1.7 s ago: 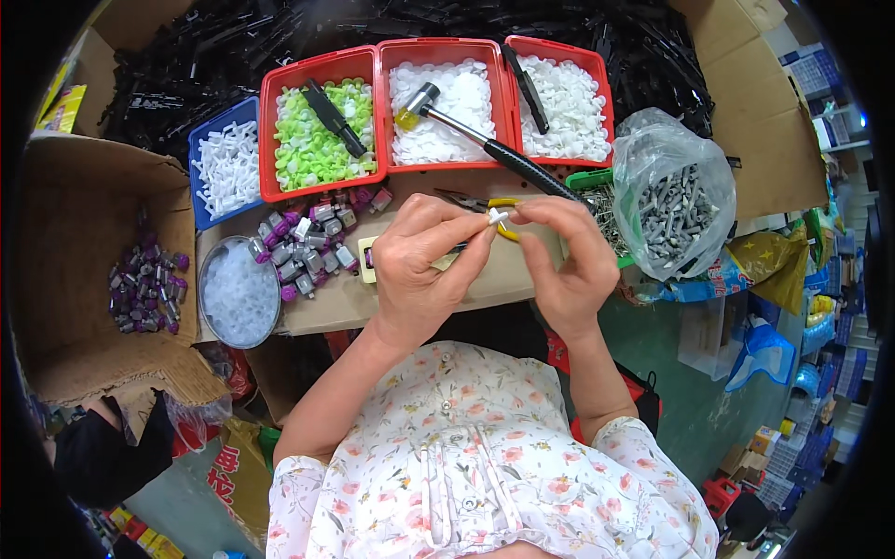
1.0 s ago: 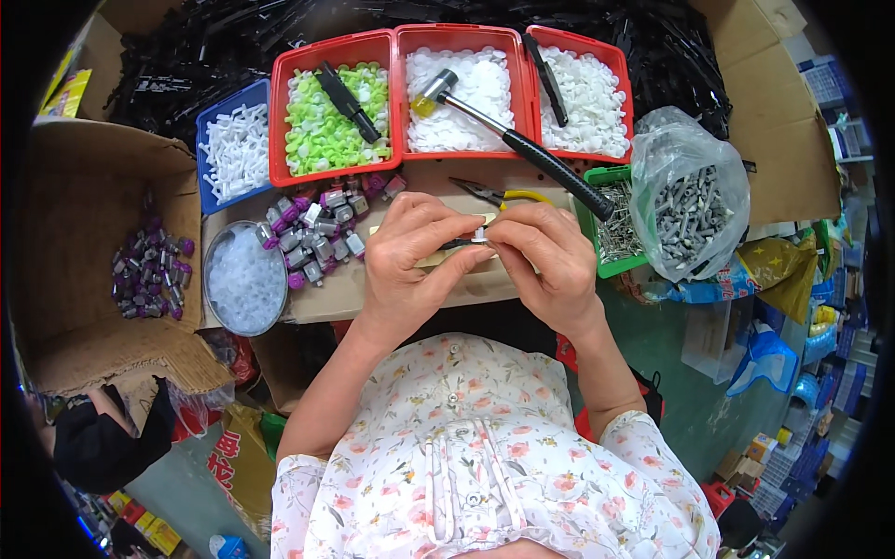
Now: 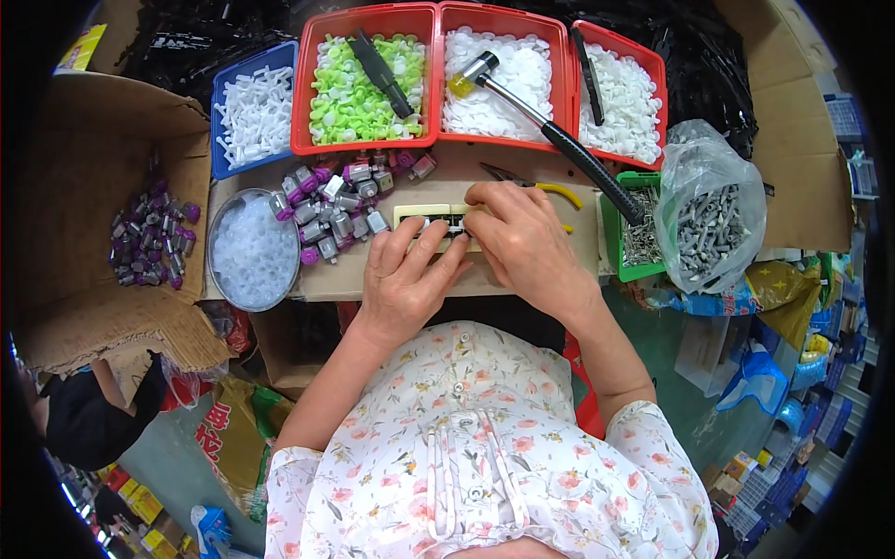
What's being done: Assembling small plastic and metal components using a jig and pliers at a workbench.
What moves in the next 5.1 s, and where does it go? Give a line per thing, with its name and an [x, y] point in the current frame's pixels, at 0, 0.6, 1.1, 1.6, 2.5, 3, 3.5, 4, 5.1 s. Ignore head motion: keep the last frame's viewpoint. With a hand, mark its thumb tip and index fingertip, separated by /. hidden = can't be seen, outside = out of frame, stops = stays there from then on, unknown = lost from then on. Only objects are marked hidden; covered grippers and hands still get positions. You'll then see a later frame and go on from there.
grey plastic pump piece: hidden hidden hidden hidden [724, 218] [568, 247] [543, 240] [567, 228] [458, 246]
white plastic piston rod: hidden hidden hidden hidden hidden hidden [234, 127] [251, 204] [418, 235]
left hand: [456, 263]/[460, 241] [454, 257]/[460, 239] [450, 255]/[457, 238] [448, 257]/[452, 236] [264, 116]/[271, 100] [277, 111]/[279, 98] [254, 124]/[246, 96] [255, 207]/[250, 193] [395, 237]/[397, 216]
right hand: [480, 238]/[475, 222] [489, 248]/[471, 220] [489, 245]/[472, 220] [706, 236]/[707, 220] [720, 223]/[724, 204] [585, 265]/[575, 227] [556, 254]/[547, 225] [569, 235]/[569, 222] [477, 261]/[485, 248]

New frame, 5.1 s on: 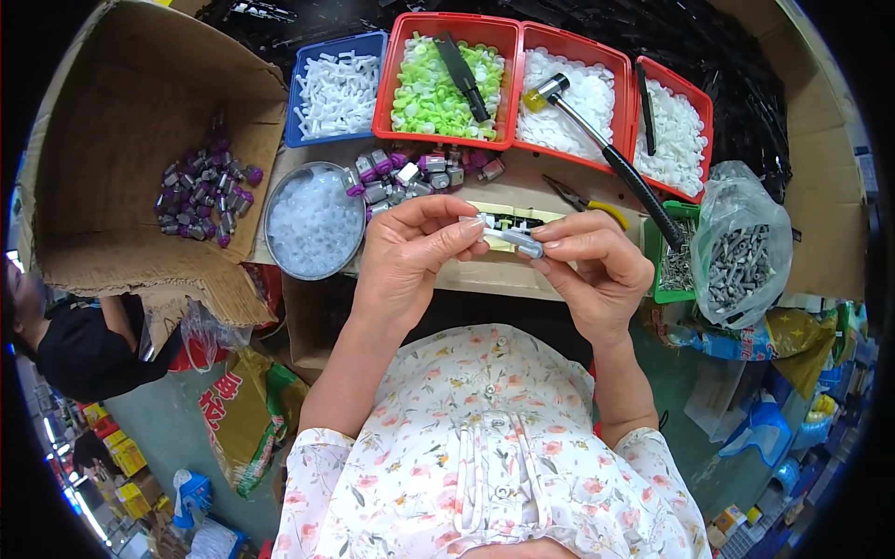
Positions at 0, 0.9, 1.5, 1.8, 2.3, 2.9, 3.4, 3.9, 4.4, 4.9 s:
grey plastic pump piece: [523, 243] [530, 246] [536, 256] [539, 255] [549, 246] [554, 244] [557, 244] [557, 254] [548, 255] [550, 230]
white plastic piston rod: [487, 228] [506, 234] [507, 250] [511, 247] [519, 234] [526, 232] [530, 233] [536, 247] [523, 249] [529, 225]
left hand: [466, 226]/[469, 208] [499, 235]/[498, 219] [502, 256]/[501, 238] [510, 256]/[501, 245] [423, 212]/[345, 151] [462, 216]/[389, 142] [472, 211]/[434, 145] [509, 262]/[533, 236] [511, 253]/[517, 233] [512, 248]/[514, 223]
right hand: [536, 260]/[548, 247] [534, 273]/[542, 237] [542, 280]/[550, 244] [546, 283]/[553, 249] [551, 271]/[557, 238] [559, 270]/[567, 238] [563, 268]/[571, 236] [551, 275]/[556, 241] [552, 279]/[558, 245] [568, 257]/[574, 230]

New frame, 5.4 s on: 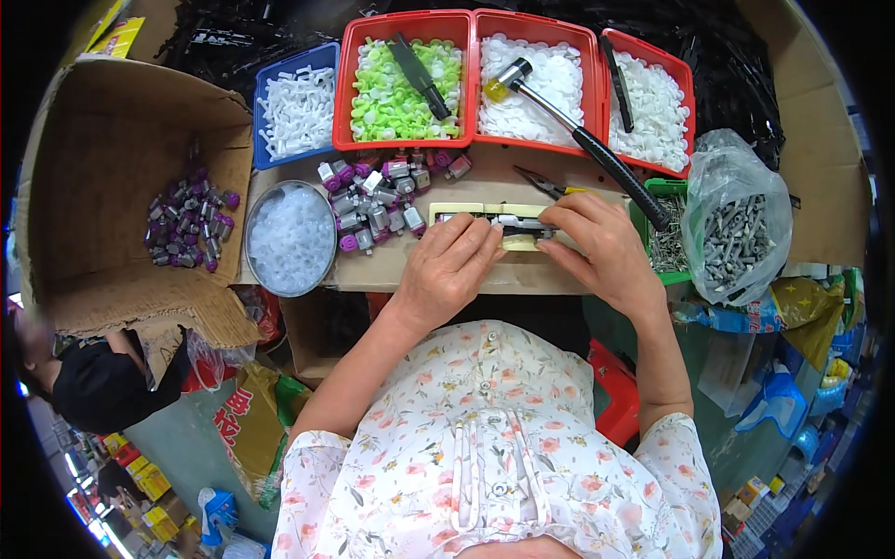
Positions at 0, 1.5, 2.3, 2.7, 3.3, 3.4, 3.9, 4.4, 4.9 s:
mallet with black handle and yellow tip: [579, 134] [579, 134] [579, 134] [579, 134] [579, 134] [579, 134] [579, 134] [582, 133] [623, 272]
black plastic housing cover: [618, 85] [622, 83] [548, 223] [518, 255] [486, 224] [485, 223] [493, 224] stops
left hand: [496, 255]/[495, 228] [464, 252]/[466, 234] [491, 253]/[498, 241] [470, 259]/[479, 252] [420, 237]/[407, 213] [419, 236]/[406, 213] [475, 252]/[471, 224] [499, 249]/[503, 227] [483, 246]/[504, 226]
right hand: [547, 248]/[548, 218] [623, 89]/[634, 72] [581, 230]/[615, 157] [545, 271]/[545, 234] [496, 240]/[507, 209] [494, 240]/[504, 209] [500, 241]/[504, 211] [596, 159]/[605, 135] [622, 288]/[627, 257]

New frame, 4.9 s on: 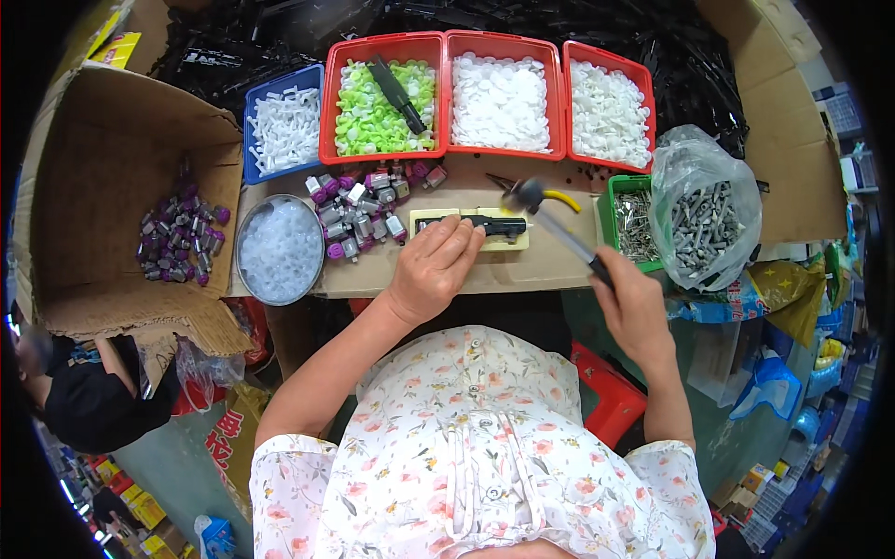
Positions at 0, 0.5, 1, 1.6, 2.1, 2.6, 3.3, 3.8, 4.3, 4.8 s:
mallet with black handle and yellow tip: [594, 263] [600, 273] [576, 275] [593, 258] [540, 256] [586, 247] [569, 280] [613, 275] [580, 273] [560, 104]
left hand: [461, 249]/[479, 228] [462, 249]/[478, 226] [461, 249]/[478, 227] [471, 259]/[479, 224] [477, 264]/[479, 228] [462, 254]/[467, 227] [458, 248]/[459, 227] [476, 246]/[478, 224] [477, 249]/[478, 225] [481, 231]/[483, 210]
right hand: [595, 279]/[597, 248] [602, 292]/[601, 251] [585, 295]/[577, 258] [586, 278]/[577, 236] [555, 270]/[535, 232] [574, 269]/[570, 228] [586, 297]/[575, 262] [610, 291]/[609, 255] [592, 287]/[587, 253] [571, 114]/[569, 90]

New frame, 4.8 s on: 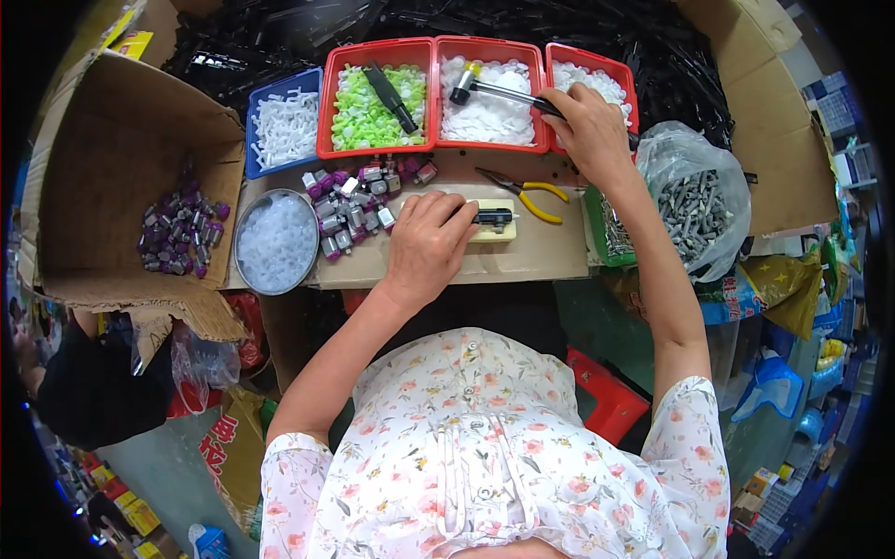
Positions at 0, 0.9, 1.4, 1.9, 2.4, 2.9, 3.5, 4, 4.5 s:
mallet with black handle and yellow tip: [543, 103] [512, 97] stops
yellow-handled pliers: [520, 189] [538, 202] [507, 235] [520, 271] [528, 208] hidden hidden [525, 188] [525, 188]
black plastic housing half with motor: hidden [420, 225] [434, 241] [448, 273] [375, 322] hidden hidden hidden hidden
black plastic housing cover: [473, 215] [420, 225] [434, 241] [448, 272] [375, 322] hidden hidden hidden hidden
black plastic housing cover: [389, 98] [389, 98] [389, 98] [389, 98] [389, 98] [389, 98] [375, 79] [413, 8] hidden
left hand: [469, 226]/[470, 205] [446, 229]/[437, 189] [463, 248]/[454, 216] [458, 279]/[468, 277] [390, 327]/[384, 329] [379, 256]/[375, 246] [387, 241]/[382, 236] [398, 253]/[393, 245] [390, 253]/[387, 247]
right hand: [553, 112]/[551, 90] [551, 227]/[542, 215] [530, 253]/[517, 239] [534, 276]/[535, 271] [545, 234]/[537, 216] [460, 151]/[459, 133] [388, 94]/[401, 81] [433, 20]/[440, 7] [375, 16]/[366, 14]

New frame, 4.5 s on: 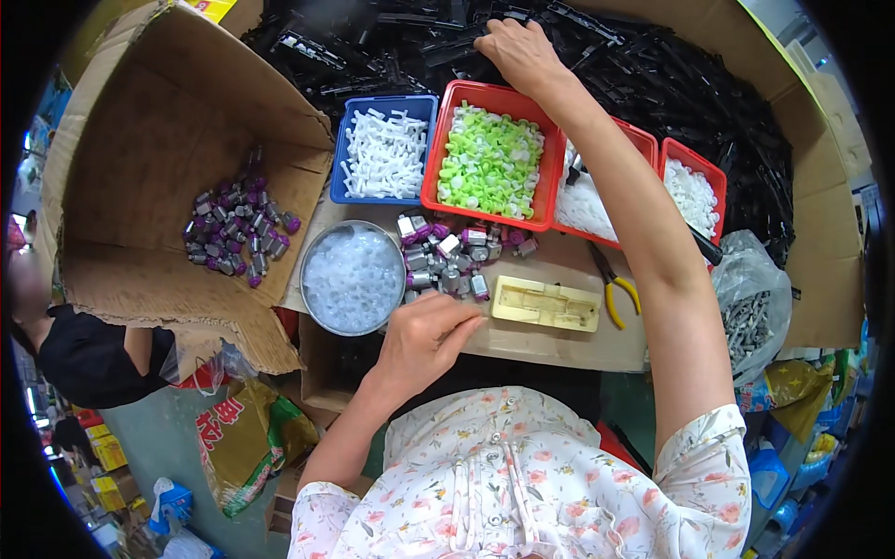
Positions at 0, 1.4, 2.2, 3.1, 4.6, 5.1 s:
black plastic housing half: [453, 52] [536, 295] [545, 299] stops
small silver motor with purple cap: hidden [482, 289] [461, 269] [467, 289] [503, 290] [506, 289]
left hand: [476, 321]/[474, 314] [472, 289]/[466, 269] [440, 321]/[441, 307] [455, 295]/[455, 272] [502, 318]/[503, 296] [495, 194]/[496, 185]
right hand: [496, 48]/[486, 43] [562, 316]/[557, 301] [483, 304]/[472, 273] [476, 307]/[481, 283] [594, 307]/[601, 289] [678, 318]/[680, 315]

